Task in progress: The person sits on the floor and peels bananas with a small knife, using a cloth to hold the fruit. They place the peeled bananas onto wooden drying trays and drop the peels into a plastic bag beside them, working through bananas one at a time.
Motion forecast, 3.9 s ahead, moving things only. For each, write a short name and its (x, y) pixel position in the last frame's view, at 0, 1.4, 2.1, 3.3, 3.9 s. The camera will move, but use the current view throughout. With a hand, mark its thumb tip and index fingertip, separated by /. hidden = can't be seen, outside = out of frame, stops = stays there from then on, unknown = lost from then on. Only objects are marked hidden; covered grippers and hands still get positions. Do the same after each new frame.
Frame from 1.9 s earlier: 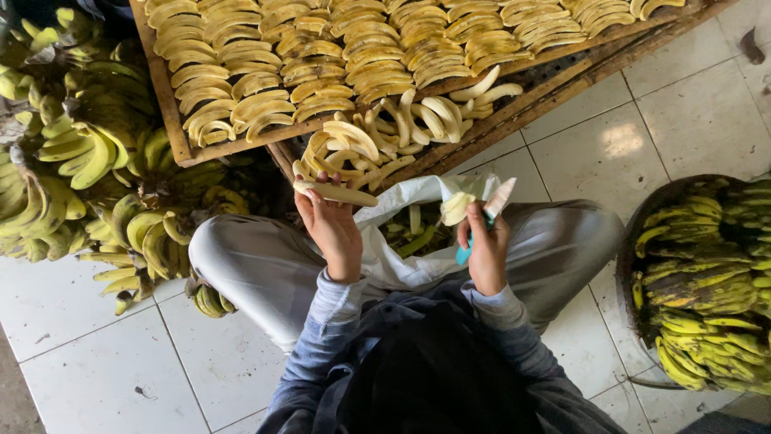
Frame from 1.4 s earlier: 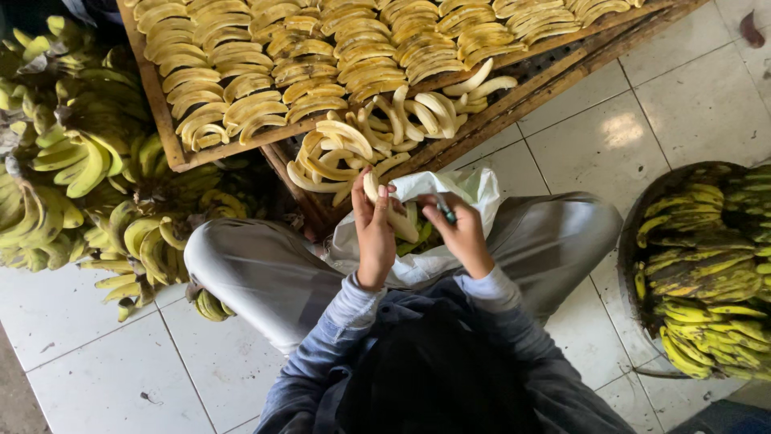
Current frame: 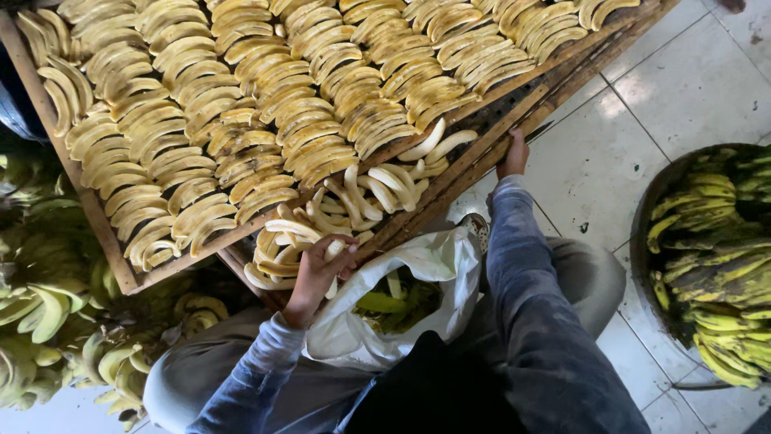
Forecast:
small knife with teal handle: hidden (515, 154) (535, 110) (513, 126) (489, 121)
wooden drying tray full of banana slices: (301, 90) (322, 83) (327, 67) (315, 48) (292, 58)
banana: (337, 247) (222, 292) (218, 290) (162, 271) (155, 257)
left hand: (353, 249)/(356, 244) (195, 252)/(203, 253) (198, 248)/(202, 248) (125, 232)/(121, 232) (116, 213)/(110, 213)
right hand: (516, 120)/(505, 117) (511, 110)/(506, 117) (535, 73)/(542, 77) (506, 85)/(517, 86) (467, 108)/(466, 106)

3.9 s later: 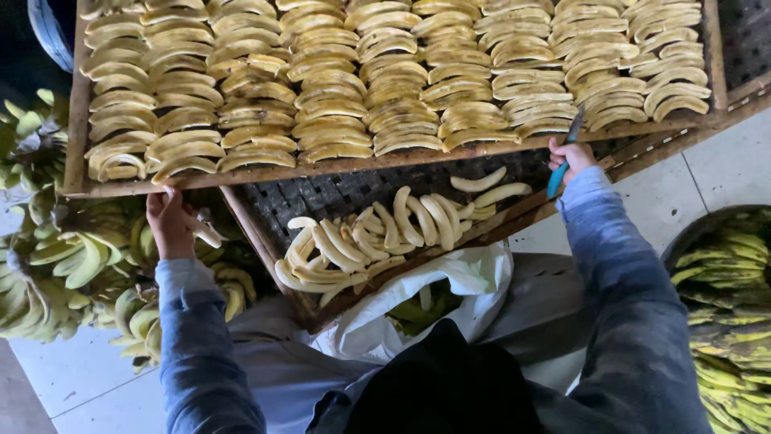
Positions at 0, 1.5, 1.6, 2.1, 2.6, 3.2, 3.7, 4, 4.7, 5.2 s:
small knife with teal handle: (564, 157) (290, 277) (288, 281) (335, 291) (363, 323) (353, 337) (298, 343) (283, 369) (371, 433) (443, 414)
wooden drying tray full of banana slices: (392, 66) (337, 191) stops
banana: (205, 231) (308, 233) (312, 238) (273, 229) stops
banana: hidden hidden hidden hidden (43, 295) (39, 286) (191, 364) (242, 338) (366, 426) (387, 384)
left hand: (175, 185)/(170, 184) (245, 235)/(254, 225) (258, 235)/(256, 220) (104, 263)/(79, 251) (94, 259)/(34, 278) (71, 266)/(54, 265) (170, 307)/(184, 294) (224, 296)/(238, 289) (377, 366)/(390, 333) (390, 353)/(394, 330)
right hand: (544, 138)/(543, 136) (281, 297)/(285, 281) (283, 296)/(288, 278) (323, 302)/(326, 278) (348, 328)/(351, 312) (333, 338)/(337, 320) (301, 360)/(289, 328) (294, 377)/(287, 344) outside/(384, 419) (452, 427)/(451, 400)

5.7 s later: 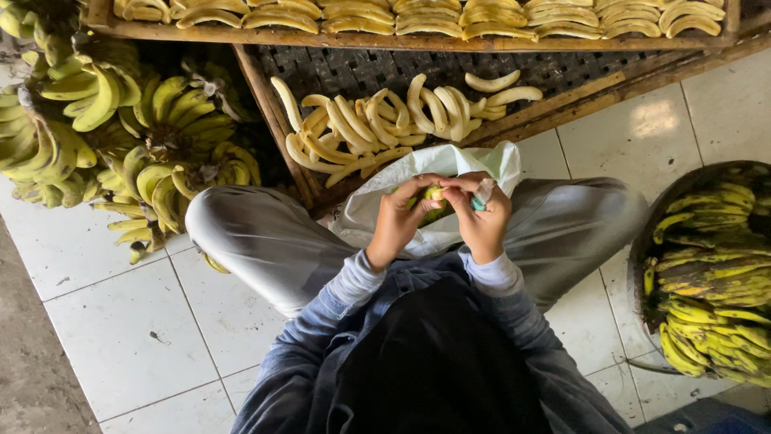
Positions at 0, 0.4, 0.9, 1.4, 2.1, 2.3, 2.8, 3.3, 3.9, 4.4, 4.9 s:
small knife with teal handle: (481, 197) (499, 189) (490, 203) (470, 189) (497, 188) (478, 198) (433, 196) (395, 185) (386, 185) (387, 181) (437, 213)
banana: (432, 199) (445, 196) (433, 203) (388, 166) (388, 170) (381, 169) (334, 105) (318, 72) stops
banana: hidden hidden hidden (96, 104) (96, 104) (96, 104) (96, 104) (64, 100) (83, 78) (319, 146) (402, 173)
left hand: (443, 202)/(441, 181) (464, 208)/(447, 175) (446, 193)/(436, 175) (372, 159)/(382, 133) (406, 163)/(393, 138) (352, 157)/(376, 134) (343, 96)/(347, 99) (105, 66)/(56, 63) (112, 65)/(109, 74) (289, 126)/(291, 96) (360, 149)/(380, 143)
right hand: (446, 189)/(447, 182) (485, 171)/(476, 182) (505, 165)/(487, 177) (457, 184)/(457, 173) (482, 171)/(475, 180) (459, 188)/(462, 181) (416, 191)/(418, 182) (382, 187)/(380, 182) (372, 181)/(368, 176) (388, 189)/(384, 161) (437, 220)/(452, 186)

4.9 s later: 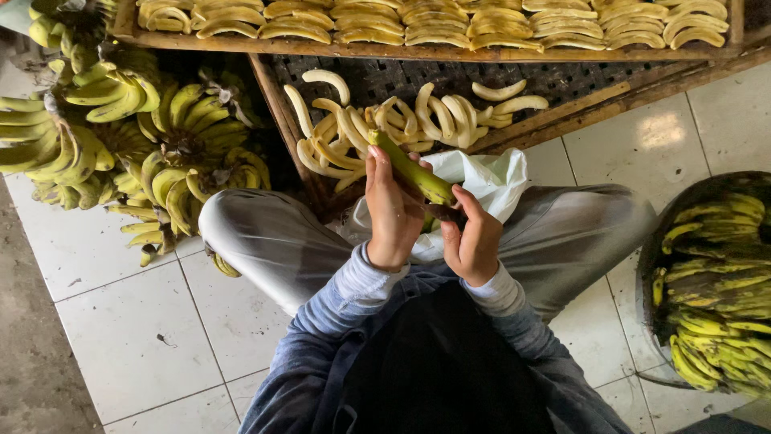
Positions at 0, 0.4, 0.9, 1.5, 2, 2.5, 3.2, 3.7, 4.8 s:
small knife with teal handle: (446, 212) (441, 200) (389, 151) (427, 157) (459, 163) (449, 112) (452, 148) (422, 112) (436, 135)
banana: (413, 172) (410, 166) (373, 130) (397, 141) (409, 149) (419, 125) (386, 116) (398, 115) (385, 117)
left hand: (372, 150)/(391, 145) (369, 145)/(386, 142) (338, 110)/(355, 105) (407, 133)/(425, 104) (416, 137)/(419, 117) (419, 117)/(424, 99) (373, 89)/(377, 81) (380, 87)/(387, 80) (375, 85)/(365, 70)
right hand: (446, 219)/(461, 186) (442, 204)/(452, 174) (394, 158)/(403, 129) (437, 163)/(440, 144) (454, 170)/(454, 147) (428, 103)/(434, 96) (436, 148)/(438, 130) (403, 107)/(411, 106) (419, 142)/(423, 125)

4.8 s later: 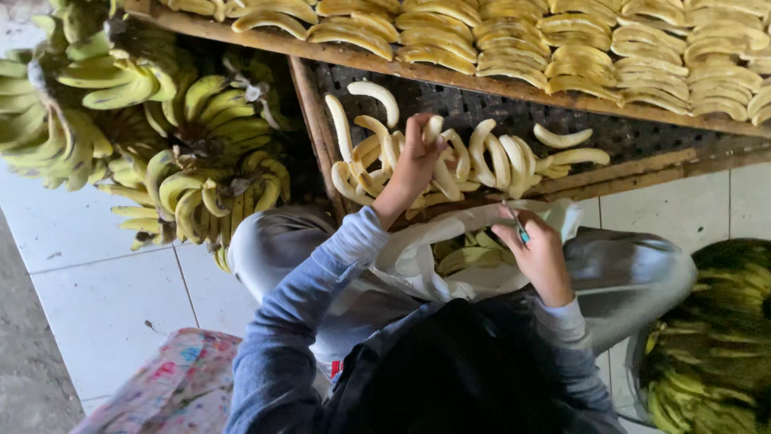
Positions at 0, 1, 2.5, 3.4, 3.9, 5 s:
small knife with teal handle: (518, 227) (359, 159) (478, 219) (547, 246) (551, 261) (520, 225)
banana: (438, 157) (357, 127) stops
banana: hidden (131, 83) (449, 170) (473, 203) (499, 209) (489, 194)
left hand: (448, 139)/(439, 119) (160, 64)/(106, 51) (432, 149)/(444, 150) (485, 204)/(503, 181) (505, 226)/(512, 207) (495, 211)/(496, 191)
right hand: (496, 229)/(503, 209) (343, 157)/(346, 153) (481, 226)/(493, 196) (556, 261)/(574, 243) (517, 254)/(545, 229) (535, 193)/(519, 202)

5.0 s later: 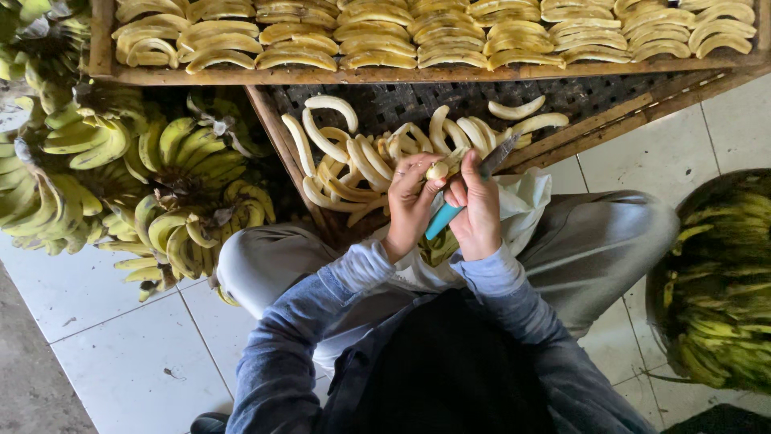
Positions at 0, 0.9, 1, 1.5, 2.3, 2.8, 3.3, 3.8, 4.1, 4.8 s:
small knife with teal handle: (470, 187) (473, 194) (466, 185) (504, 174) (429, 206) (438, 212) (452, 198) (446, 185) (429, 160) (505, 204)
banana: (443, 169) (430, 180) (424, 172) (410, 147) (398, 143) stops
banana: hidden hidden hidden hidden (80, 144) (129, 137) (414, 164) (418, 165) (398, 156) (427, 171)
left hand: (443, 178)/(439, 160) (417, 168)/(429, 156) (411, 165)/(429, 156) (421, 166)/(415, 143) (132, 116)/(67, 119) (133, 129)/(126, 146) (385, 128)/(401, 130) (382, 137)/(403, 138) (361, 143)/(380, 135) (430, 152)/(439, 138)
right hand: (476, 154)/(464, 166) (449, 206)/(456, 195) (434, 196)/(437, 191) (486, 160)/(481, 162) (427, 208)/(439, 205) (439, 219)/(443, 215) (453, 205)/(463, 171) (445, 192)/(459, 167) (433, 173)/(445, 156) (512, 214)/(525, 192)

